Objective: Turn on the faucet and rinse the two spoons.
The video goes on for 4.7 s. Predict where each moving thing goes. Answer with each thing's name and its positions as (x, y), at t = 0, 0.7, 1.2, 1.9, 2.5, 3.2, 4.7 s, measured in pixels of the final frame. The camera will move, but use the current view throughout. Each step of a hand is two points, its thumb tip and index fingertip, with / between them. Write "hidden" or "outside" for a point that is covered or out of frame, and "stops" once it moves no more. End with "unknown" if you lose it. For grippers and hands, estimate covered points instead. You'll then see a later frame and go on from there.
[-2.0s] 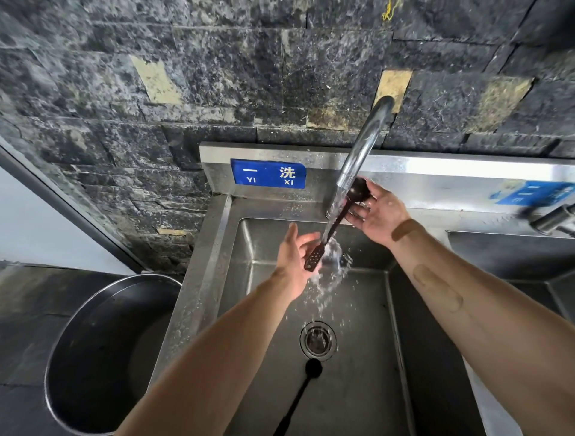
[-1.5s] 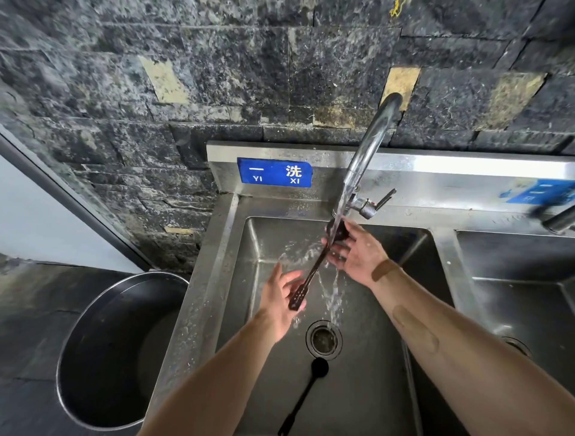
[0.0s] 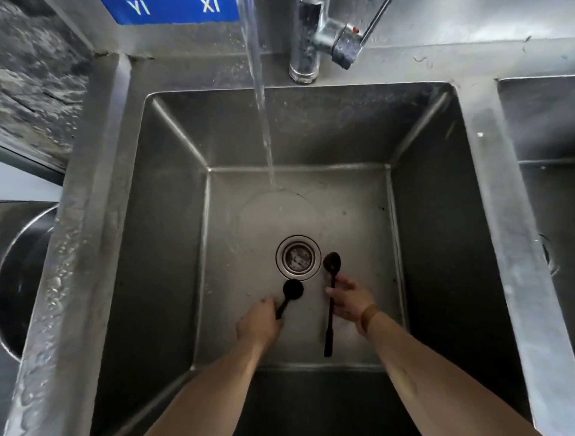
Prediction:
dark long-handled spoon: (331, 304) (342, 296) (353, 261) (299, 192) (266, 164) (259, 56) (382, 173)
dark long-handled spoon: (277, 316) (280, 297) (312, 274) (277, 199) (227, 143) outside (405, 154)
left hand: (281, 319)/(275, 310) (279, 294)/(285, 277) (310, 248)/(307, 248) (280, 196)/(287, 152) (250, 165)/(260, 164) (239, 110)/(265, 125) (353, 109)/(353, 112)
right hand: (328, 294)/(330, 280) (340, 285)/(340, 268) (348, 246)/(345, 221) (280, 183)/(283, 156) (250, 150)/(256, 131) (241, 41)/(252, 21) (374, 157)/(381, 138)

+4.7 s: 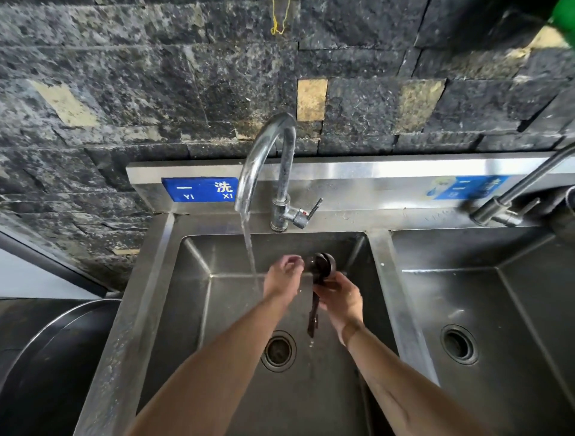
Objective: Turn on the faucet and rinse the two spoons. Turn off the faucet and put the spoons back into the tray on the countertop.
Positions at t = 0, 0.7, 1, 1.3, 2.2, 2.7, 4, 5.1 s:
dark long-handled spoon: (317, 295) (341, 274) (338, 274) (342, 278) (343, 332) (382, 405) hidden hidden
dark long-handled spoon: (314, 294) (338, 273) (335, 273) (339, 277) (327, 326) (244, 373) outside hidden
left hand: (301, 258)/(303, 258) (314, 204)/(305, 211) (308, 199)/(301, 211) (309, 205)/(302, 213) (328, 325)/(342, 317) (252, 368)/(272, 350) outside unknown
right hand: (313, 285)/(314, 276) (337, 264)/(342, 260) (336, 264)/(339, 260) (339, 268)/(343, 265) (339, 309)/(339, 301) (370, 391)/(369, 378) unknown

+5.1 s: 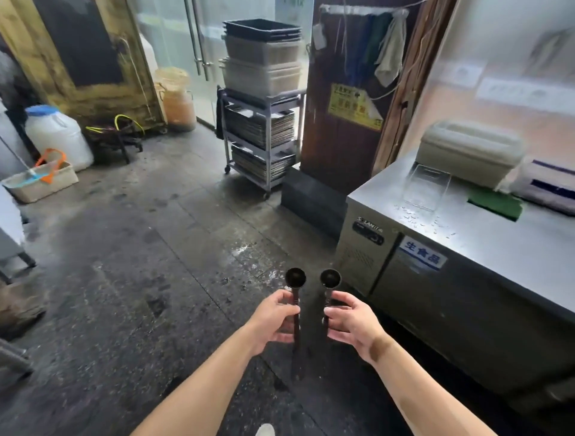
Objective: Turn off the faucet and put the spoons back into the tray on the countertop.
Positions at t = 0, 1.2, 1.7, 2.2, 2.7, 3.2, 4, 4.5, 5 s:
dark long-handled spoon: (327, 319) (379, 256) (415, 232) (430, 211) (424, 182) (435, 176) (430, 187) (427, 194) (428, 193)
dark long-handled spoon: (296, 319) (357, 249) (394, 227) (407, 209) (407, 180) (419, 171) (421, 185) (416, 192) (417, 190)
left hand: (298, 309)/(300, 305) (362, 241)/(368, 235) (400, 220)/(404, 214) (410, 202)/(415, 197) (410, 175)/(415, 171) (420, 167)/(426, 163) (423, 180)/(422, 182) (417, 188)/(417, 188) (419, 185)/(418, 188)
right hand: (326, 313)/(325, 297) (376, 247)/(384, 238) (412, 223)/(418, 218) (428, 207)/(432, 200) (424, 177)/(428, 173) (436, 173)/(437, 168) (434, 182)/(434, 181) (433, 191)/(433, 190) (432, 190)/(431, 189)

